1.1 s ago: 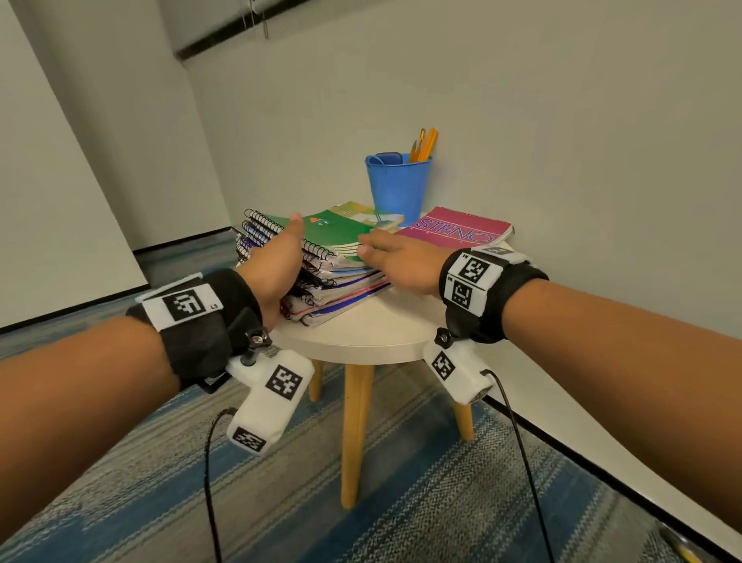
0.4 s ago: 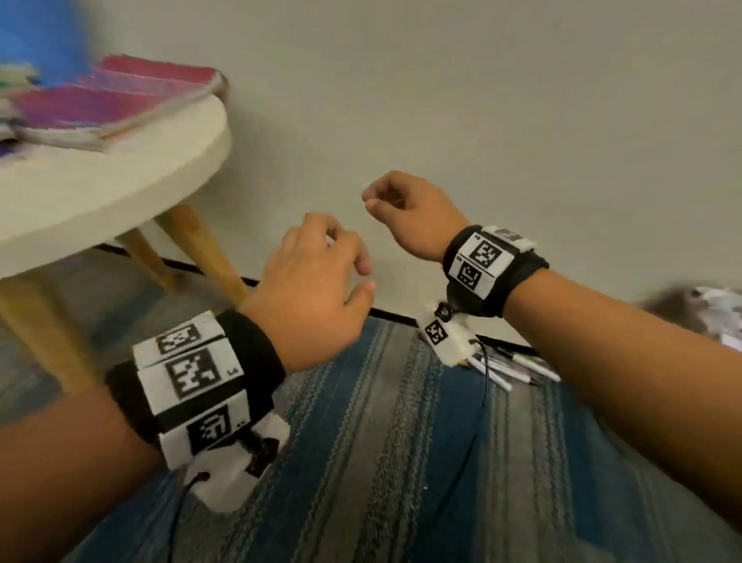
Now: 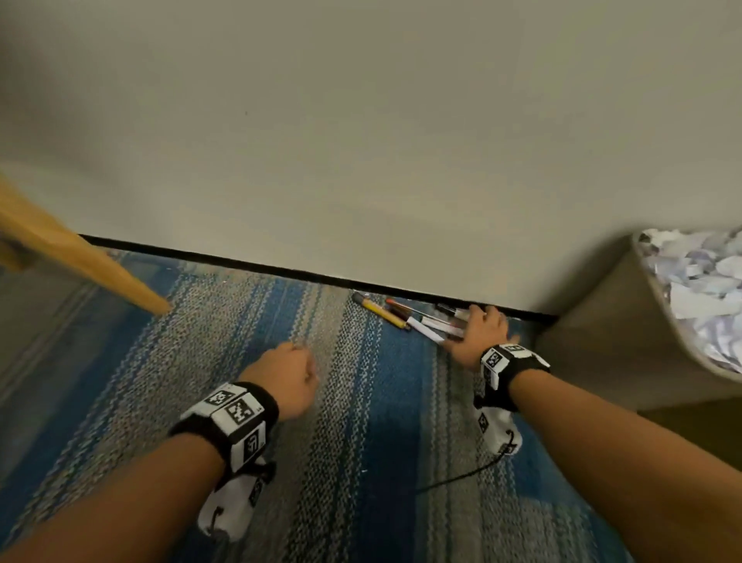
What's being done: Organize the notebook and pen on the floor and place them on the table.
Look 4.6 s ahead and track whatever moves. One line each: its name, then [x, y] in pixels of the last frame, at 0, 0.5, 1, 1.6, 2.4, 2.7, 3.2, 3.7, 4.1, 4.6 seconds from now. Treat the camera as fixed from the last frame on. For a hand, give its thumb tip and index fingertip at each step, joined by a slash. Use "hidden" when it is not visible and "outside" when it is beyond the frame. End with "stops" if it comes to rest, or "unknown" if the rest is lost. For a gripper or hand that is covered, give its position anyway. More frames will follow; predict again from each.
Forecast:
bunch of pens and markers: [420, 320] [380, 316] [370, 324] [345, 359] [307, 234] hidden hidden hidden hidden hidden
left hand: [317, 374]/[313, 375] [355, 340]/[360, 285] [348, 338]/[340, 295] [331, 366]/[337, 340] [390, 209]/[350, 239] outside unknown
right hand: [437, 341]/[471, 310] [388, 342]/[398, 307] [374, 358]/[399, 308] [363, 375]/[368, 366] [336, 315]/[301, 270] unknown

